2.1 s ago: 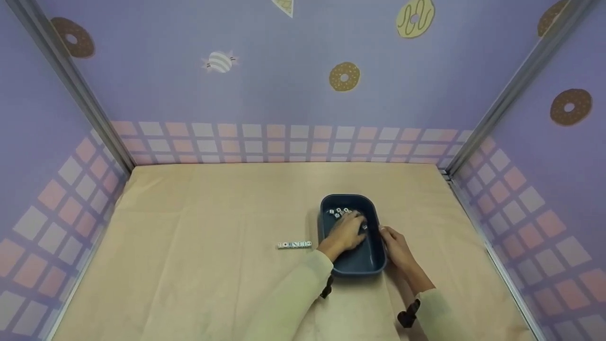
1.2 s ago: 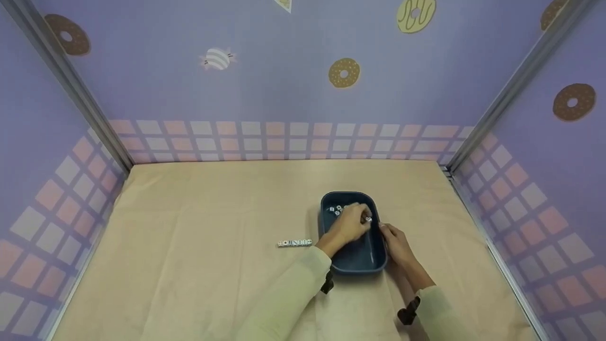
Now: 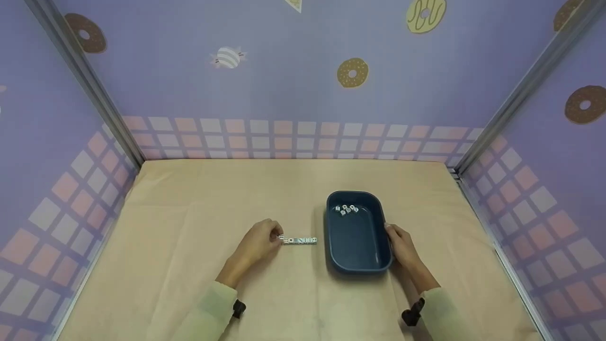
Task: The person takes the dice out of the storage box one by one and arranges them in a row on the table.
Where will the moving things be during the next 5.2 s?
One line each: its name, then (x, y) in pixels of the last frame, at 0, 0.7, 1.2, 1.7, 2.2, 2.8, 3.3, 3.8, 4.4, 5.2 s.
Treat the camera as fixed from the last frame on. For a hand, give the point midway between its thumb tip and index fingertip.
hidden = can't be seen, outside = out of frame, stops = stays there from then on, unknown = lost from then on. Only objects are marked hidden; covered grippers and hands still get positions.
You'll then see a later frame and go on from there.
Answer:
small white die: (343, 212) (343, 212) (343, 212) (343, 212) hidden hidden hidden (346, 202) (288, 219) (277, 241)
left hand: (279, 235) (278, 238) (287, 233) (332, 208) (349, 208) (343, 210) (342, 213) (344, 199) (287, 216) (278, 237)

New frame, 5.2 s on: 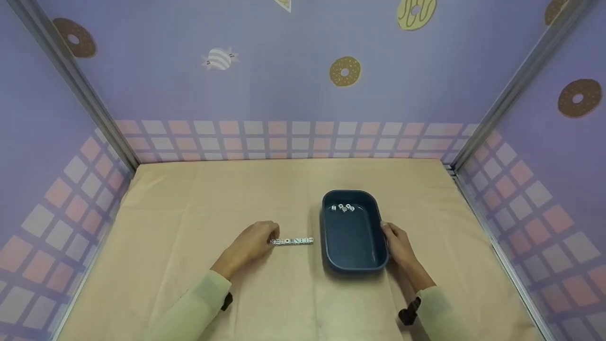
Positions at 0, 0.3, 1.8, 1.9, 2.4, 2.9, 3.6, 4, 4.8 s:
small white die: (333, 207) (333, 207) hidden hidden hidden hidden (301, 215) (269, 234) (268, 242)
left hand: (274, 238) (274, 239) (337, 204) (336, 205) (334, 208) (335, 209) (301, 210) (269, 228) (274, 233)

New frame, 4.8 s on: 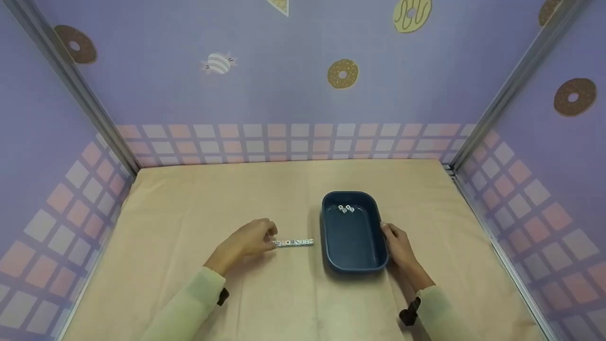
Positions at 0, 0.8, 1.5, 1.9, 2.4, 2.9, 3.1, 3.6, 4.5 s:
small white die: (341, 207) (341, 207) (341, 207) (341, 207) hidden hidden hidden (318, 209) (264, 244)
left hand: (274, 235) (330, 200) (337, 202) (341, 204) (339, 209) (339, 210) (341, 211) (319, 205) (261, 239)

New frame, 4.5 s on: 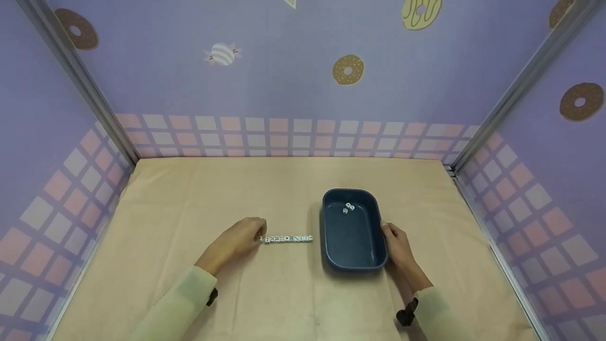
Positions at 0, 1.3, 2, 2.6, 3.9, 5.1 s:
left hand: (260, 234) (271, 230) (332, 200) (346, 208) (342, 208) (351, 207)
right hand: (377, 218) (377, 218) (377, 219) (376, 218) (373, 205) (372, 207)

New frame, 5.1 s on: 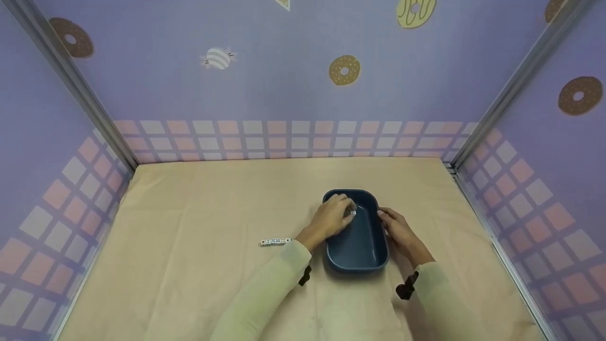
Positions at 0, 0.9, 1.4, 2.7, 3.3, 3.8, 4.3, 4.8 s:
small white die: (352, 213) (258, 234) (258, 243) hidden (258, 244) stops
left hand: (351, 208) (260, 232) (256, 240) (309, 207) (346, 199) (350, 202) (344, 207) (348, 207)

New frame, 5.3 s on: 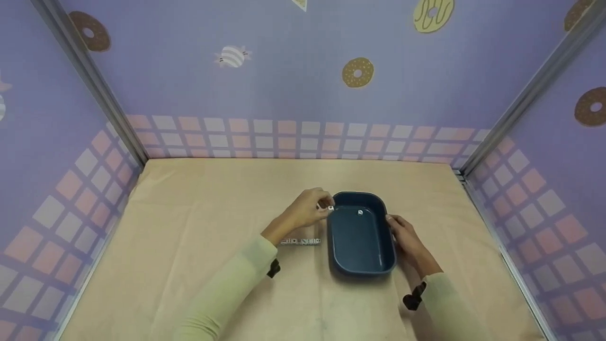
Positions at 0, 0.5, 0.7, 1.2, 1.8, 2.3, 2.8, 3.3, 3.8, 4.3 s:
small white die: (330, 207) (283, 215) (268, 224) (259, 241) stops
left hand: (328, 205) (282, 213) (268, 221) (258, 238) (262, 239) (262, 238) (268, 235) (312, 216) (348, 205) (362, 204)

